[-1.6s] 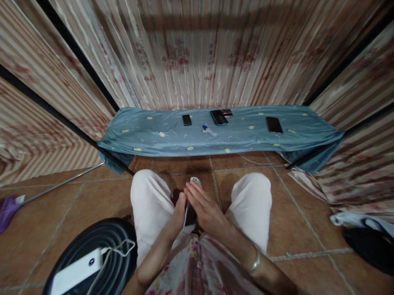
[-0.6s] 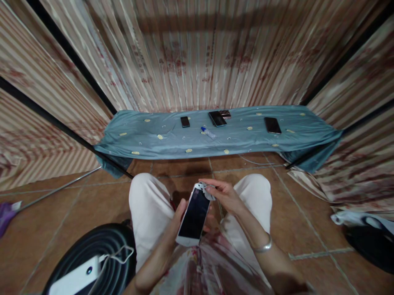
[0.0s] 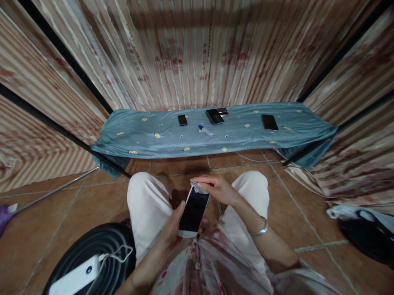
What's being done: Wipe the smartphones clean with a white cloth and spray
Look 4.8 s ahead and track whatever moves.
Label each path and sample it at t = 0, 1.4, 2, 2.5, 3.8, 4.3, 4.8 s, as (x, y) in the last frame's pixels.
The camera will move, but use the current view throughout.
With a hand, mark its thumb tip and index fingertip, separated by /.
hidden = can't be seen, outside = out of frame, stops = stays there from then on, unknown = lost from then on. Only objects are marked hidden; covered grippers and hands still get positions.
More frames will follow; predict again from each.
white smartphone: (194, 211) (187, 200) (182, 194) (187, 197) (184, 193) (178, 194) (187, 201)
white cleaning cloth: (201, 188) (198, 189) (194, 201) (200, 197) (193, 219) (203, 209) (205, 180)
left hand: (188, 199)/(202, 205) (175, 192)/(180, 187) (173, 185)/(178, 179) (176, 191)/(190, 181) (191, 197)/(176, 172) (171, 187)/(182, 183) (179, 191)/(195, 191)
right hand: (196, 184)/(188, 182) (197, 182)/(189, 184) (192, 195)/(189, 205) (198, 192)/(194, 200) (189, 205)/(189, 209) (206, 204)/(201, 201) (205, 179)/(201, 171)

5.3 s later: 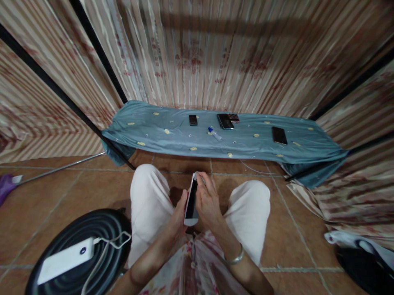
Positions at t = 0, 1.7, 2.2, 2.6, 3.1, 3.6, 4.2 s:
white smartphone: (192, 200) hidden (192, 198) (192, 199) (193, 200) (186, 193) (183, 188)
white cleaning cloth: (200, 178) (186, 201) (187, 186) (193, 175) (202, 176) (194, 186) (189, 201)
right hand: (200, 189)/(195, 172) (188, 222)/(178, 203) (190, 207)/(186, 186) (192, 194)/(194, 174) (199, 191)/(202, 173) (192, 203)/(194, 183) (197, 218)/(188, 200)

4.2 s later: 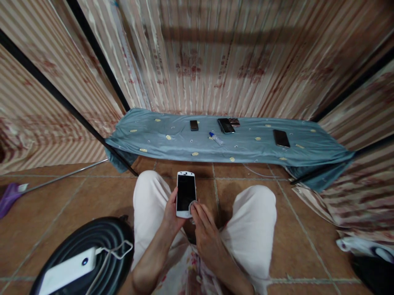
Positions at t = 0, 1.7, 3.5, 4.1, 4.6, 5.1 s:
white smartphone: (186, 194) (195, 205) hidden (185, 192) (184, 191) (181, 190)
white cleaning cloth: (193, 208) (200, 181) (186, 210) stops
left hand: (181, 187)/(186, 190) (188, 197)/(196, 192) unknown
right hand: (201, 226)/(192, 207) (194, 201)/(197, 181) (175, 243)/(175, 216) (179, 241)/(176, 217) (190, 234)/(190, 209) (192, 226)/(183, 209)

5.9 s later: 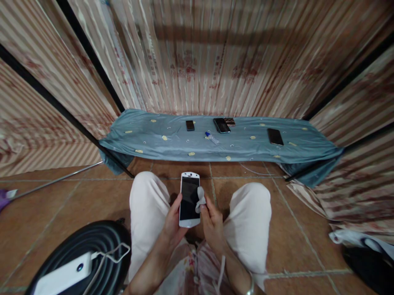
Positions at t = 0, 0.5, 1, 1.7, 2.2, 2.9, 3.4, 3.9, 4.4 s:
white smartphone: (190, 199) (196, 206) (200, 215) (194, 214) (193, 198) (186, 199) (185, 199) (191, 202) (192, 214)
white cleaning cloth: (201, 199) (208, 189) (206, 188) (200, 187) (186, 208) (184, 214) (185, 215) (187, 204) (187, 189)
left hand: (184, 194)/(194, 192) (192, 199)/(200, 195) (199, 206)/(204, 202) (186, 197)/(196, 194) (182, 196)/(191, 192) (181, 194)/(191, 190) (180, 194)/(191, 187) (182, 199)/(193, 192) (182, 200)/(190, 192)
right hand: (202, 204)/(200, 190) (209, 194)/(204, 187) (211, 195)/(203, 182) (202, 206)/(190, 191) (190, 223)/(176, 212) (186, 233)/(174, 222) (190, 231)/(181, 211) (185, 228)/(183, 201) (185, 206)/(187, 183)

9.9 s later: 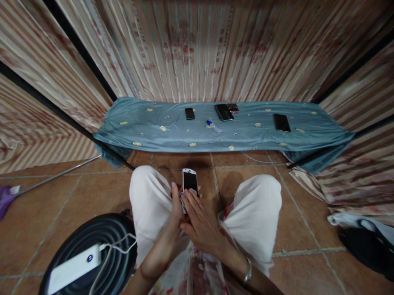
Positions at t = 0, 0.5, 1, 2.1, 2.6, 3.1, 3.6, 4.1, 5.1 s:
white smartphone: (190, 187) (182, 185) (187, 192) (193, 209) (193, 187) (186, 187) (180, 185) (189, 191) (198, 185)
white cleaning cloth: (187, 197) (182, 201) (191, 201) (196, 186) (187, 200) (184, 202) (185, 204) (204, 198) (205, 191)
left hand: (186, 203)/(175, 186) (184, 213)/(178, 186) (181, 185)/(188, 186) (187, 189)/(202, 190) (183, 206)/(173, 187) (171, 178)/(187, 186) (175, 178)/(182, 182) (184, 184)/(187, 188) (203, 197)/(192, 180)
right hand: (181, 223)/(181, 195) (178, 229)/(179, 201) (192, 214)/(196, 190) (192, 201)/(195, 178) (178, 221)/(182, 192) (174, 233)/(176, 203) (180, 226)/(184, 198) (204, 195)/(195, 186) (200, 195)/(196, 187)

